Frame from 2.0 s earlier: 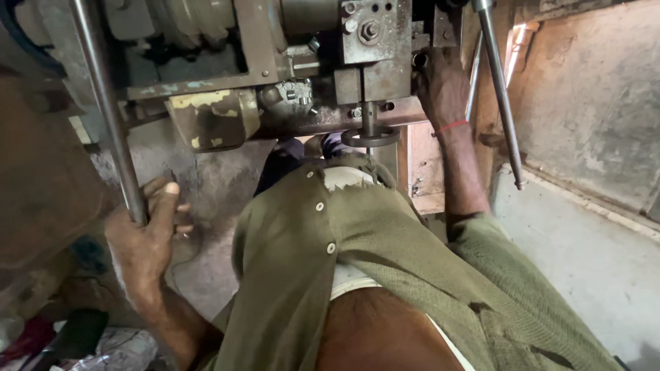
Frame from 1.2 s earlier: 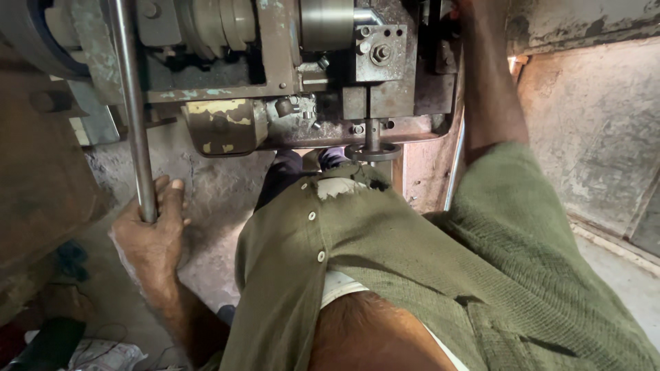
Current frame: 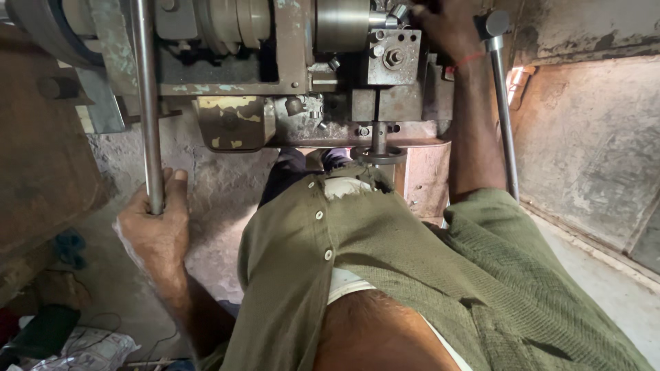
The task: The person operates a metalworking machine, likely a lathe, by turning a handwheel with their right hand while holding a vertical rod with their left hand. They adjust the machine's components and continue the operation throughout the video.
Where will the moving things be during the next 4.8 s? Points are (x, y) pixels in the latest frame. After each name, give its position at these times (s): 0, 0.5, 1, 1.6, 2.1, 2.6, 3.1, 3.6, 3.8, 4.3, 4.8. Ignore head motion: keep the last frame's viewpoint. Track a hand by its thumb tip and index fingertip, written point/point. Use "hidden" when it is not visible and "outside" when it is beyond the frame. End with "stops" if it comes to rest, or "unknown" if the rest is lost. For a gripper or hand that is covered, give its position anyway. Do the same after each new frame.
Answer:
long steel lever rod: (147, 105) (150, 110) (147, 121) (139, 143) (100, 117) (81, 100) (75, 104) (69, 110) (71, 107) (61, 111) (67, 106)
lathe handwheel: (378, 155) (378, 155) (378, 155) (397, 156) (383, 174) (387, 175) (387, 174) stops
shiny cylindrical metal workpiece: (378, 20) (380, 17) (388, 31) stops
left hand: (178, 176)/(164, 173) (177, 172)/(166, 175) (103, 216)/(117, 202) (58, 324)/(93, 266) (101, 273)/outside (100, 262)/outside outside outside outside outside outside
right hand: (420, 6)/(419, 4) (396, 6)/(394, 4) (449, 46)/(448, 40) (392, 182)/(401, 165) (352, 170)/(359, 173) (346, 177)/(350, 178) (399, 187)/(391, 187) (398, 179)/(388, 191) (411, 174)/(389, 189) (420, 172)/(396, 185) (423, 170)/(400, 191)

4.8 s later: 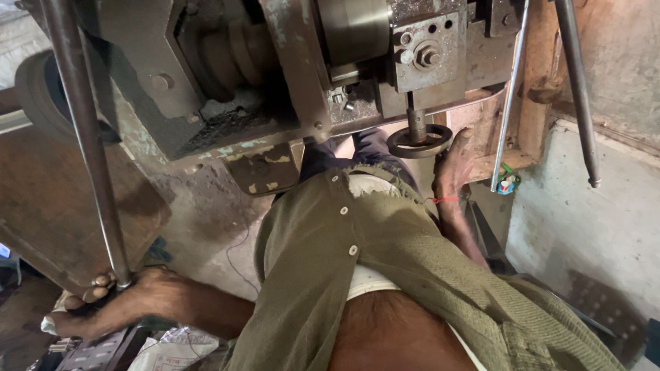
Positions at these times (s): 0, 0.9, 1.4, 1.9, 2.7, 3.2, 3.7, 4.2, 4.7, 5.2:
long steel lever rod: (91, 140) (103, 148) (116, 147) (92, 147) (93, 148) (95, 150) (91, 153) (116, 151) (94, 149) (97, 150)
left hand: (49, 323)/(85, 301) (64, 318)/(85, 301) (102, 322)/(88, 302) (74, 319)/(53, 308) (55, 317)/(59, 294) (61, 324)/(56, 302) (84, 316)/(64, 312) (139, 305)/(79, 319) (59, 327)/(69, 304) (53, 317)/(61, 300)
right hand: (470, 131)/(443, 154) (407, 149)/(397, 140) (397, 147)/(392, 137) (431, 149)/(426, 144) (468, 138)/(442, 145) (473, 130)/(445, 151) (426, 145)/(419, 145) (420, 149)/(415, 141) (406, 150)/(407, 142) (469, 134)/(440, 136)

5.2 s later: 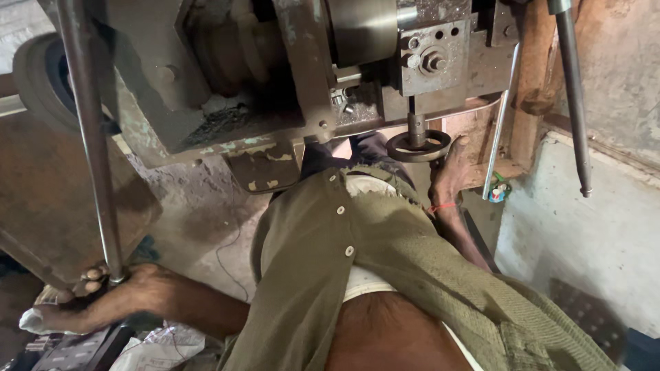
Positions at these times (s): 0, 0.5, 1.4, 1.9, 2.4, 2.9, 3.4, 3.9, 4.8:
left hand: (42, 309)/(51, 292) (39, 313)/(47, 290) (137, 277)/(72, 305) (40, 316)/(56, 294) (41, 312)/(44, 290) (42, 313)/(59, 292) (46, 309)/(52, 287) (92, 297)/(53, 299) (41, 311)/(65, 293)
right hand: (467, 139)/(438, 140) (454, 140)/(433, 157) (417, 152)/(409, 144) (394, 156)/(397, 147) (459, 140)/(435, 139) (460, 137)/(439, 161) (429, 153)/(426, 154) (407, 153)/(397, 144) (460, 139)/(430, 135)

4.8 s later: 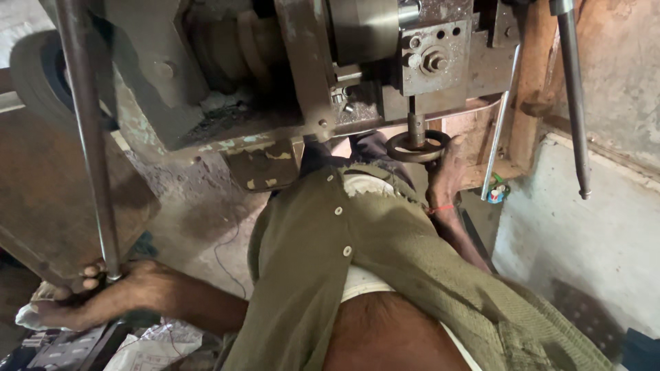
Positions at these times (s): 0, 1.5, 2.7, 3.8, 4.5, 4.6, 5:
long steel lever rod: (92, 138) (107, 139) (87, 139) (104, 144) (88, 140) stops
left hand: (39, 307)/(63, 289) (66, 306)/(62, 285) (35, 304)/(62, 290) (118, 285)/(63, 301) (33, 305)/(55, 289) stops
right hand: (462, 138)/(432, 134) (411, 156)/(407, 148) (465, 136)/(434, 149) (417, 155)/(402, 142) (403, 159)/(400, 159) (436, 148)/(421, 157) (467, 136)/(435, 141)

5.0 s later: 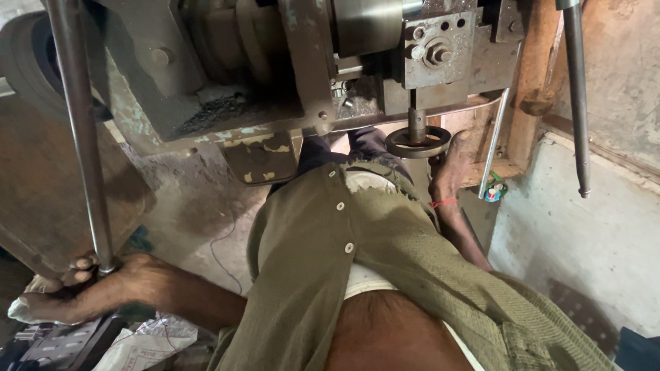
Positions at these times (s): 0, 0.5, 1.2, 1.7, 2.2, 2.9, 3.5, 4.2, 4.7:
long steel lever rod: (85, 135) (93, 139) (98, 136) (87, 134) (88, 137) (93, 137) (92, 140) (86, 137) (85, 140)
left hand: (29, 298)/(64, 288) (54, 301)/(30, 289) (93, 287)/(64, 287) (35, 304)/(39, 288) (36, 300)/(60, 285) (46, 305)/(42, 287) (62, 293)/(63, 290) (38, 305)/(53, 286) (38, 310)/(29, 289)
right hand: (469, 134)/(436, 138) (437, 143)/(422, 160) (415, 152)/(399, 145) (421, 148)/(418, 144) (460, 141)/(432, 135) (428, 149)/(416, 150) (401, 158)/(393, 142) (405, 147)/(406, 129) (464, 141)/(436, 136)

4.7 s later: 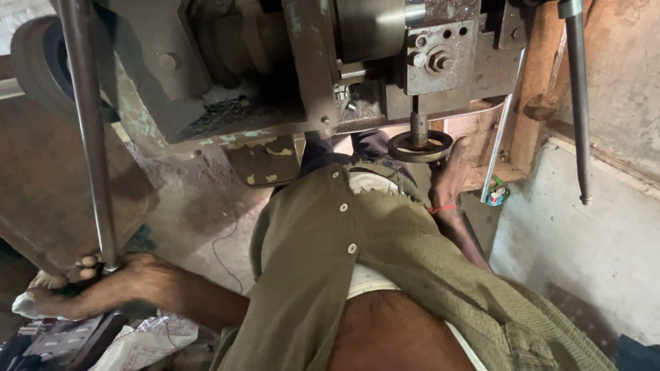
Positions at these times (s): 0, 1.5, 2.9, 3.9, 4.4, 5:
left hand: (46, 301)/(36, 281) (107, 273)/(38, 293) (36, 294)/(57, 276) (45, 293)/(53, 275) (39, 292)/(45, 273) (46, 300)/(46, 278)
right hand: (469, 141)/(441, 136) (404, 158)/(403, 144) (419, 153)/(414, 164) (414, 169)/(404, 165) (441, 145)/(422, 149) (467, 143)/(458, 141)

